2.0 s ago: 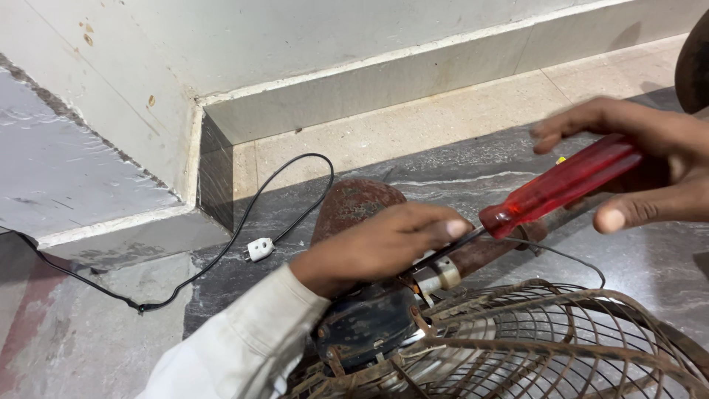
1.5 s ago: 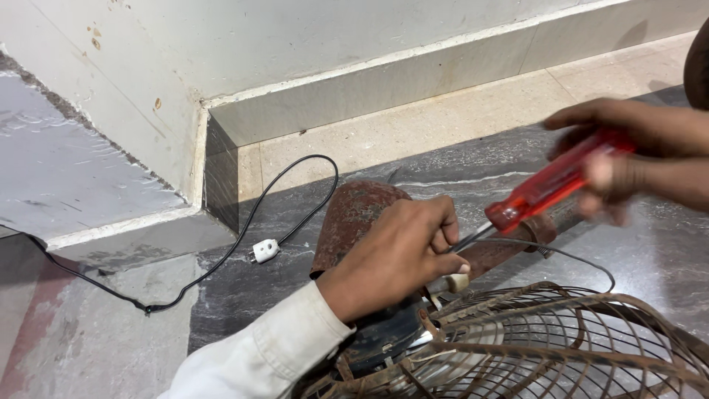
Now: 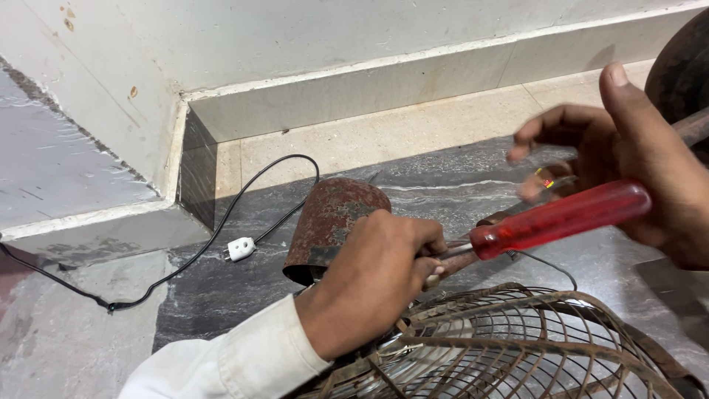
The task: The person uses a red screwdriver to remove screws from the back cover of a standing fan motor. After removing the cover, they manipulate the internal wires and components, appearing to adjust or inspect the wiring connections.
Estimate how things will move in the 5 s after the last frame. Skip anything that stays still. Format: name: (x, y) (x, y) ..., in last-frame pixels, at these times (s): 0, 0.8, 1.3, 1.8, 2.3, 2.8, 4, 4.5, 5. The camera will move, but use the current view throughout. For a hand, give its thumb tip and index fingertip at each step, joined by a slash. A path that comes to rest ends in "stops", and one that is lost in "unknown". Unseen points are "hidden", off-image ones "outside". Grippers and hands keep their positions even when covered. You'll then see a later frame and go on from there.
red-handled screwdriver: (532, 227) (527, 228) (519, 215) (523, 222) (508, 227) (505, 217) (516, 213) (540, 225) (558, 226)
rusty motor cover: (335, 222) (339, 218) (350, 213) (363, 213) (376, 215) (358, 217) (356, 221) (352, 220) (350, 225)
rusty standing fan: (388, 336) (392, 339) (413, 334) (420, 332) (439, 338) (414, 354) (408, 355) (392, 362) (391, 372)
left hand: (425, 265)/(432, 265) (372, 291)/(378, 275) (361, 280)/(368, 252) (361, 288)/(369, 252) (378, 275)/(390, 259) (377, 271)/(380, 248) (368, 266)/(372, 254) (371, 268)/(372, 267) (366, 269)/(373, 257)
right hand: (616, 86)/(536, 149) (566, 195)/(552, 192) (562, 206)/(540, 181) (553, 221)/(532, 195) (559, 225)/(557, 211) (540, 200)/(535, 195) (565, 189)/(549, 188) (597, 207)/(571, 193) (611, 198)/(591, 197)

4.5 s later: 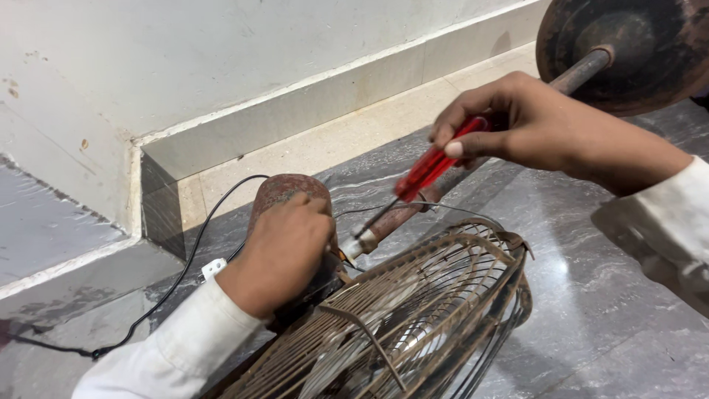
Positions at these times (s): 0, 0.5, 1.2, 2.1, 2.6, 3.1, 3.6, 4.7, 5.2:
red-handled screwdriver: (422, 174) (433, 171) (412, 174) (405, 174) (402, 170) (405, 163) (404, 183) (416, 178) (442, 140)
rusty standing fan: (325, 283) (324, 287) (317, 282) (312, 286) (314, 287) (313, 285) (310, 289) (316, 296) (329, 305)
left hand: (319, 241)/(320, 240) (314, 241)/(319, 231) (304, 251)/(332, 229) (310, 249)/(329, 233) (311, 249)/(330, 233) (313, 246)/(322, 240) (312, 248)/(330, 242) (330, 260)/(334, 246) (341, 260)/(334, 245)
right hand: (451, 153)/(437, 148) (454, 143)/(451, 148) (436, 142)/(430, 146) (429, 146)/(427, 146) (425, 154)/(416, 145) (439, 162)/(422, 114) (429, 163)/(429, 159) (440, 143)/(448, 149) (472, 128)/(462, 120)

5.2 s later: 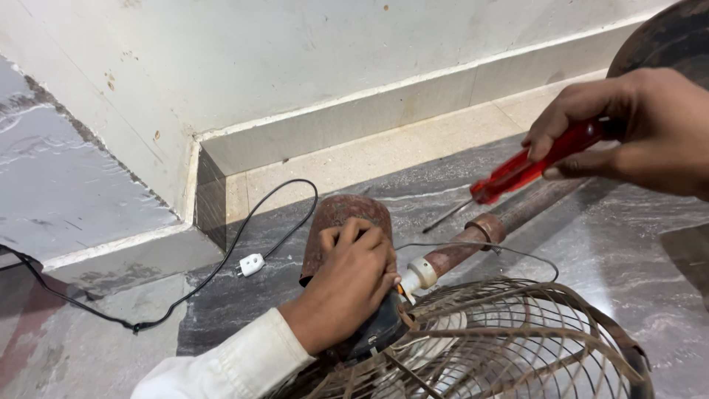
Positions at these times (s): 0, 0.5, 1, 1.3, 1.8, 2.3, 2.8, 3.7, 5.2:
red-handled screwdriver: (518, 172) (530, 161) (515, 184) (523, 196) (501, 208) (497, 204) (490, 198) (475, 188) (501, 213)
rusty standing fan: (377, 327) (379, 332) (370, 340) (371, 338) (363, 320) (363, 321) (365, 316) (363, 316) (355, 312)
left hand: (393, 282)/(385, 265) (395, 283)/(383, 268) (393, 289)/(391, 281) (390, 282)/(384, 279) (373, 269)/(392, 269) (377, 266)/(392, 264) (371, 268)/(392, 259) (365, 269)/(377, 266) (343, 209)/(347, 217)
right hand: (555, 163)/(545, 154) (569, 157)/(565, 139) (563, 168)/(558, 153) (570, 177)/(562, 163) (547, 196)/(539, 187) (540, 189)/(534, 178) (531, 185)/(519, 170) (514, 178)/(513, 173) (547, 186)/(533, 181)

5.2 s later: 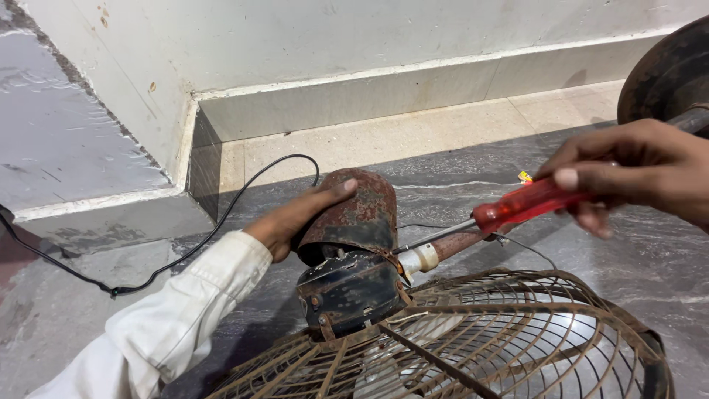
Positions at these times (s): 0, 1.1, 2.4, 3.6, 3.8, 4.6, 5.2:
red-handled screwdriver: (515, 207) (524, 211) (524, 214) (512, 239) (513, 237) (587, 205) (524, 318)
rusty motor cover: (352, 215) (352, 204) (357, 207) (358, 206) (445, 166) (276, 183) hidden
left hand: (353, 185)/(353, 197) (361, 187)/(310, 162) (369, 183)/(324, 168) (377, 190)/(331, 156) (469, 227)/(434, 90) (258, 149)/(246, 168) (311, 215)/(286, 217)
right hand: (569, 183)/(553, 177) (586, 193)/(564, 182) (576, 195)/(561, 182) (555, 241)/(551, 233) (546, 236)/(534, 225) (627, 209)/(612, 208) (562, 289)/(535, 290)

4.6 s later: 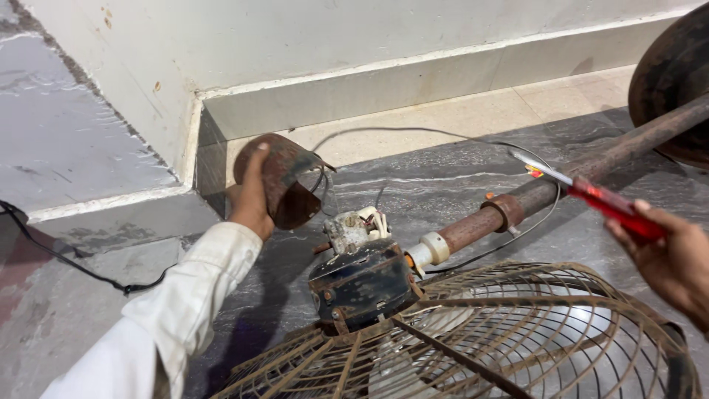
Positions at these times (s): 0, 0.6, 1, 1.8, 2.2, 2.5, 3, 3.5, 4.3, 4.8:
red-handled screwdriver: (598, 199) (533, 315) (516, 339) (511, 327) stops
rusty motor cover: (281, 180) hidden hidden (375, 164) stops
rusty standing fan: (366, 288) (366, 288) (370, 288) (362, 279) (357, 277) (340, 262) stops
white capacitors with wires: (374, 222) (374, 222) (374, 222) (374, 222) (374, 222) (384, 220) (396, 215) (404, 213) (396, 237) (390, 249)
left hand: (264, 146)/(251, 164) (317, 212)/(292, 214) (366, 229)/(349, 218) (373, 266)/(366, 232) (380, 268)/(368, 241) (382, 221)/(371, 222) (377, 211)/(382, 212) (392, 214)/(386, 223) (393, 196)/(385, 220) (387, 197)/(384, 219)
right hand: (640, 204)/(624, 203) (572, 286)/(544, 287) (557, 307)/(523, 307) (495, 344)/(464, 343) (481, 361)/(492, 359) (413, 232)/(406, 217) (405, 229)/(402, 216) (415, 225)/(406, 212) (417, 241)/(419, 250) (409, 269)/(409, 265)

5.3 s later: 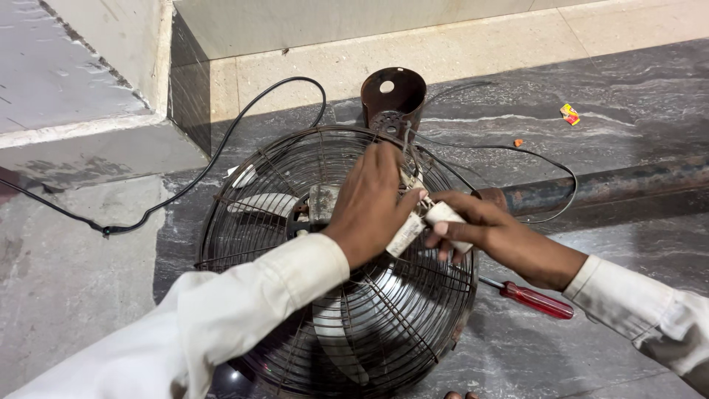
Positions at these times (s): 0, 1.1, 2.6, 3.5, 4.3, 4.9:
white capacitors with wires: (428, 226) (434, 225) (426, 250) (447, 265) (426, 253) (446, 255)
left hand: (425, 191)/(401, 163) (398, 150)/(390, 159) (414, 204)/(423, 216) (407, 237)/(425, 223) (402, 228)/(426, 240) (364, 227)/(388, 239)
right hand: (442, 222)/(423, 199) (432, 182)/(419, 198) (434, 209)/(428, 211) (439, 217)/(430, 220) (408, 286)/(401, 223) (430, 296)/(422, 251)

